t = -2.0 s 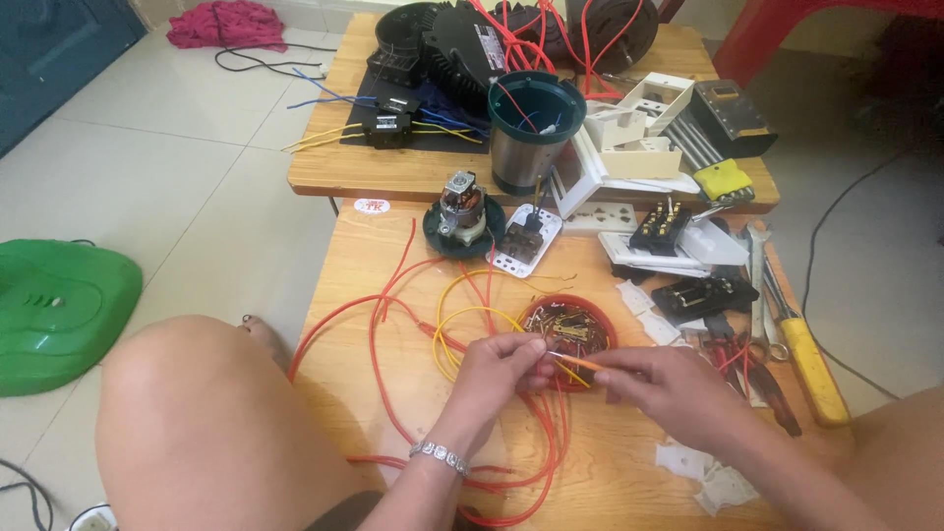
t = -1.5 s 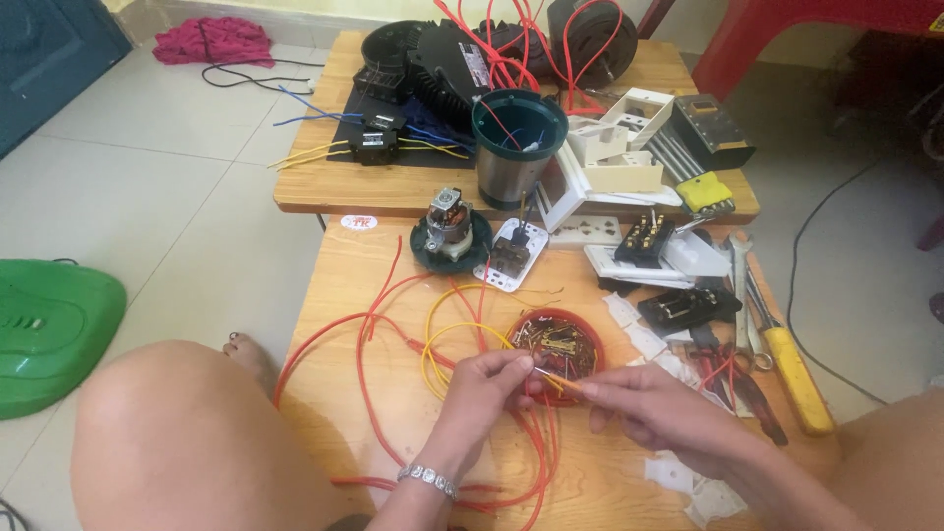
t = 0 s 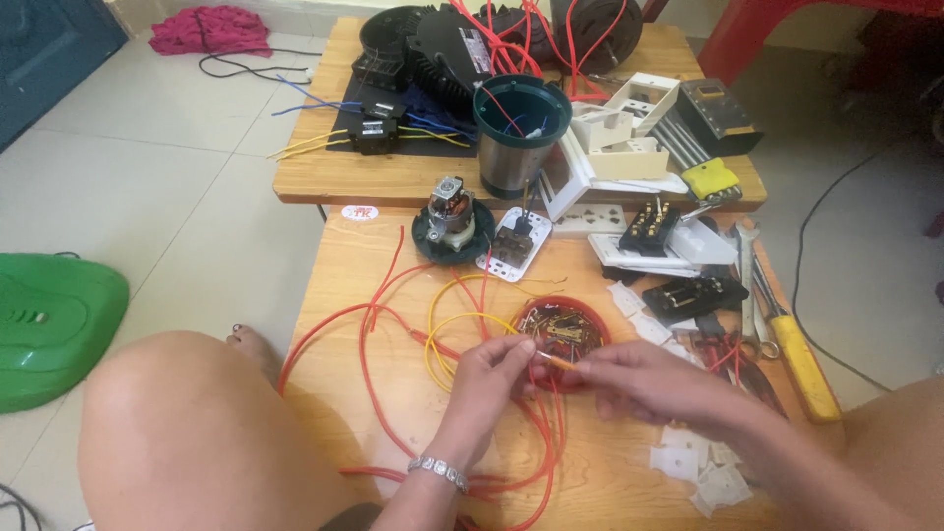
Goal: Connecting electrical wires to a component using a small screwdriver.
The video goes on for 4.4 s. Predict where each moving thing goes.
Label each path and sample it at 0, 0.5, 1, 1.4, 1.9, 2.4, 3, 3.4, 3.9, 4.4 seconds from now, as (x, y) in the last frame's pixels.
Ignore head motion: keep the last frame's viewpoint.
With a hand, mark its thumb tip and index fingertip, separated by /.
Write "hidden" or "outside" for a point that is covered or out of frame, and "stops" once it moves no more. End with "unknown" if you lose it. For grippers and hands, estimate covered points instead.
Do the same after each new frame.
right hand: (579, 368)/(570, 391) (590, 374)/(572, 361) (585, 373)/(575, 363) (582, 379)/(575, 369) (584, 380)/(582, 370) (586, 377)/(580, 372) (586, 376)/(577, 366) (585, 376)/(577, 372) (580, 370)/(577, 391) (583, 366)/(581, 362)

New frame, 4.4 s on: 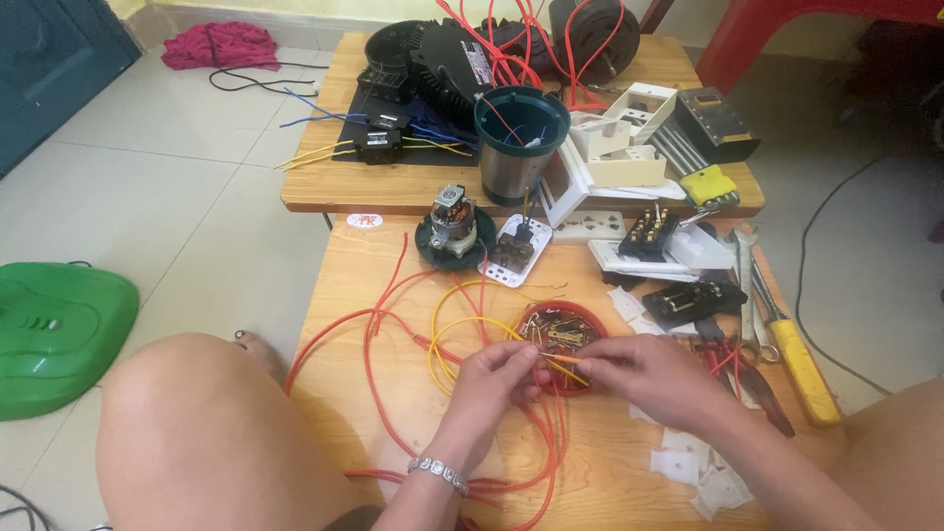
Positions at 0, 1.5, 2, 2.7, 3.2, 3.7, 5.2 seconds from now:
left hand: (530, 352)/(541, 350) (542, 365)/(549, 372) (518, 335)/(531, 337) (509, 342)/(518, 332) (506, 338)/(516, 328) (505, 338)/(515, 339) (496, 338)/(507, 333)
right hand: (581, 369)/(579, 365) (589, 379)/(585, 398) (560, 377)/(558, 386) (537, 390)/(538, 395) (537, 387)/(537, 395) (538, 394)/(539, 398) (559, 381)/(563, 378)

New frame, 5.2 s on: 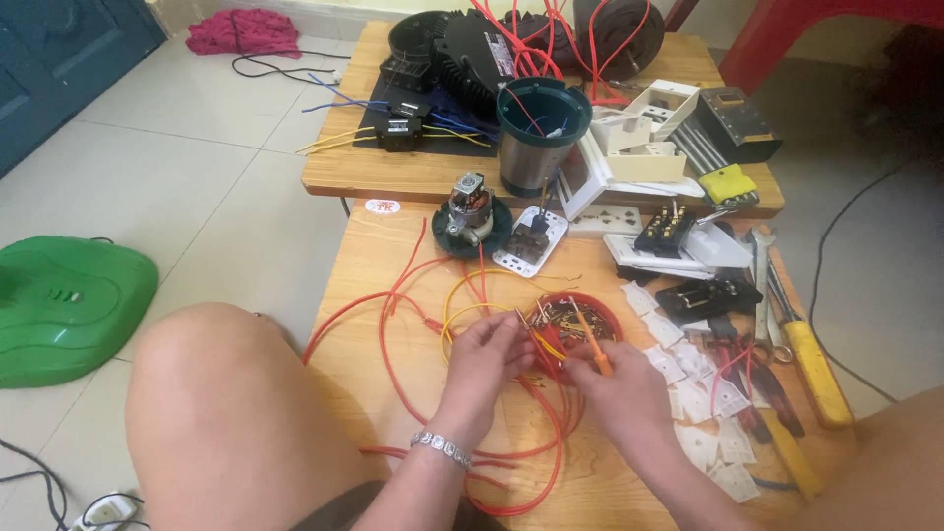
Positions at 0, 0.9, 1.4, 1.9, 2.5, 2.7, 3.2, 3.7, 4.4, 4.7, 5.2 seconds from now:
small orange screwdriver: (594, 345) (597, 328) (639, 319) (627, 353) stops
white plastic plug casing: hidden hidden hidden hidden hidden hidden (701, 357) (697, 324) (683, 296) (687, 272) (683, 267)
left hand: (510, 321)/(521, 317) (522, 326)/(529, 325) (524, 329)/(533, 328) (527, 324)/(523, 319) (527, 330)/(528, 316) stops
right hand: (571, 366)/(575, 364) (598, 363)/(599, 317) (642, 346)/(652, 319) (691, 327)/(689, 306) (712, 338)/(706, 339) (698, 378)/(689, 373) (715, 390)/(702, 380) (702, 330)/(714, 336) (706, 306)/(706, 306) (694, 272)/(702, 282) (682, 277)/(706, 266)

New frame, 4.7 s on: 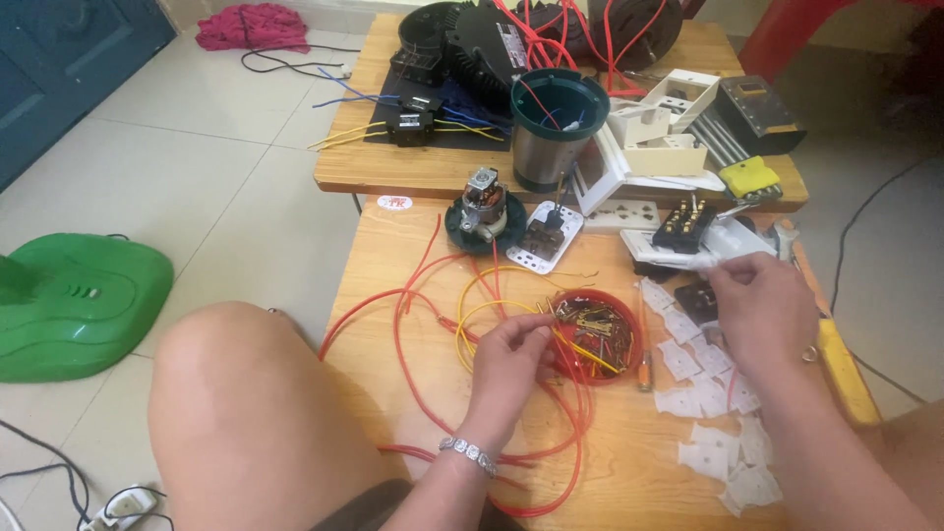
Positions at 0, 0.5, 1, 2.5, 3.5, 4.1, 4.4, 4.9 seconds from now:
red wire with brass pins: (580, 426) (577, 428) (576, 426) (576, 426) (578, 425) (602, 419) stops
coiled yellow wire: (497, 304) (497, 304) (497, 304) (497, 304) (529, 337) (534, 387) stops
white plastic plug casing: (708, 271) (703, 267) (722, 273) (630, 324) (506, 304) (533, 326) (534, 313) (538, 312)
left hand: (544, 333)/(554, 321) (542, 333)/(554, 322) (541, 333)/(554, 319) (531, 309)/(552, 316) (507, 308)/(499, 302) (531, 329)/(525, 321) (529, 322)/(525, 291) (524, 324)/(526, 293)
right hand: (715, 272)/(724, 283) (703, 277)/(728, 266) (739, 286)/(730, 280) (634, 312)/(625, 301) (582, 339)/(589, 332) (600, 288)/(594, 288) (561, 345)/(550, 340) (556, 359)/(548, 338)

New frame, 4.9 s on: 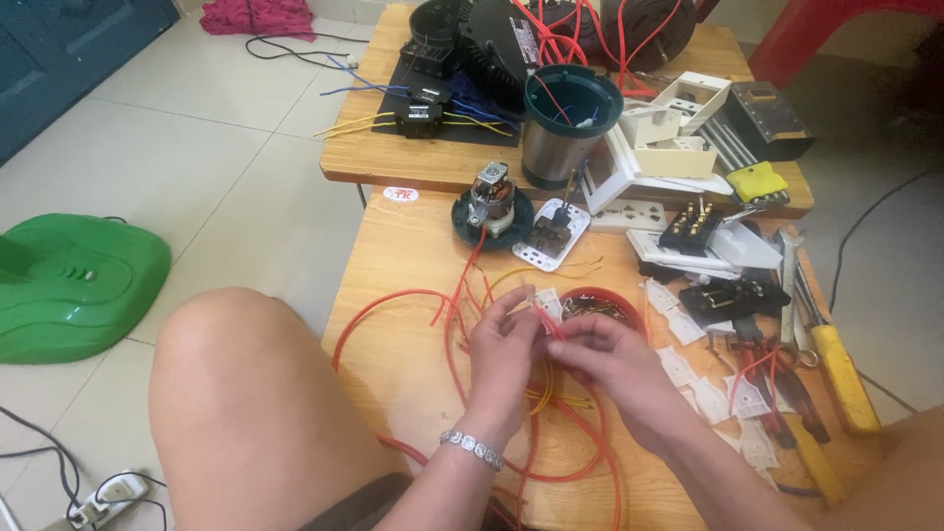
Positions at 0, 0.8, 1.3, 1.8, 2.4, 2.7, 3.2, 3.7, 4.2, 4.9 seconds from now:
white plastic plug casing: (546, 305) (540, 301) (543, 295) (542, 297) (560, 303) (564, 302) (564, 297) (561, 289) (566, 295) (566, 286)
left hand: (532, 316)/(534, 286) (523, 308)/(526, 275) (522, 301)/(534, 274) (521, 292)/(530, 276) (537, 298)/(547, 284) (545, 299)/(553, 280) (538, 293)/(553, 270) (546, 295)/(550, 267) (549, 301)/(557, 274) (562, 302)/(561, 272)
right hand: (562, 352)/(554, 332) (566, 350)/(562, 334) (571, 343)/(576, 325) (570, 341)/(574, 325) (570, 327)/(562, 316) (577, 322)/(565, 319) (577, 319)/(565, 304) stops

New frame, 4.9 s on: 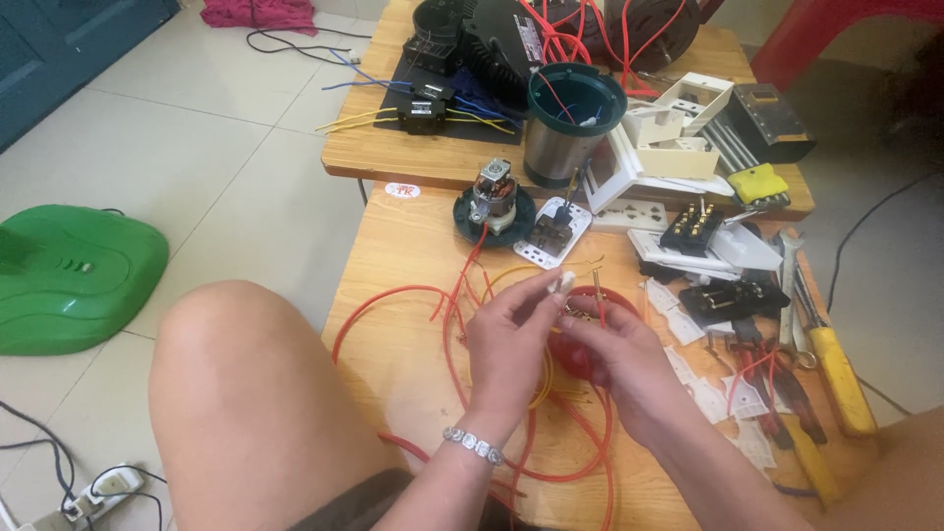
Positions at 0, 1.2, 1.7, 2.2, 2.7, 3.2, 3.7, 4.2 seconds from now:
left hand: (561, 300)/(561, 271) (541, 294)/(547, 268) (540, 292)/(545, 270) (544, 290)/(553, 271) (544, 291)/(554, 274) (551, 296)/(561, 279) (561, 291)/(560, 275) (563, 296)/(564, 276)
right hand: (570, 321)/(564, 303) (567, 312)/(558, 308) (571, 313)/(554, 312) (579, 313)/(569, 315) stops

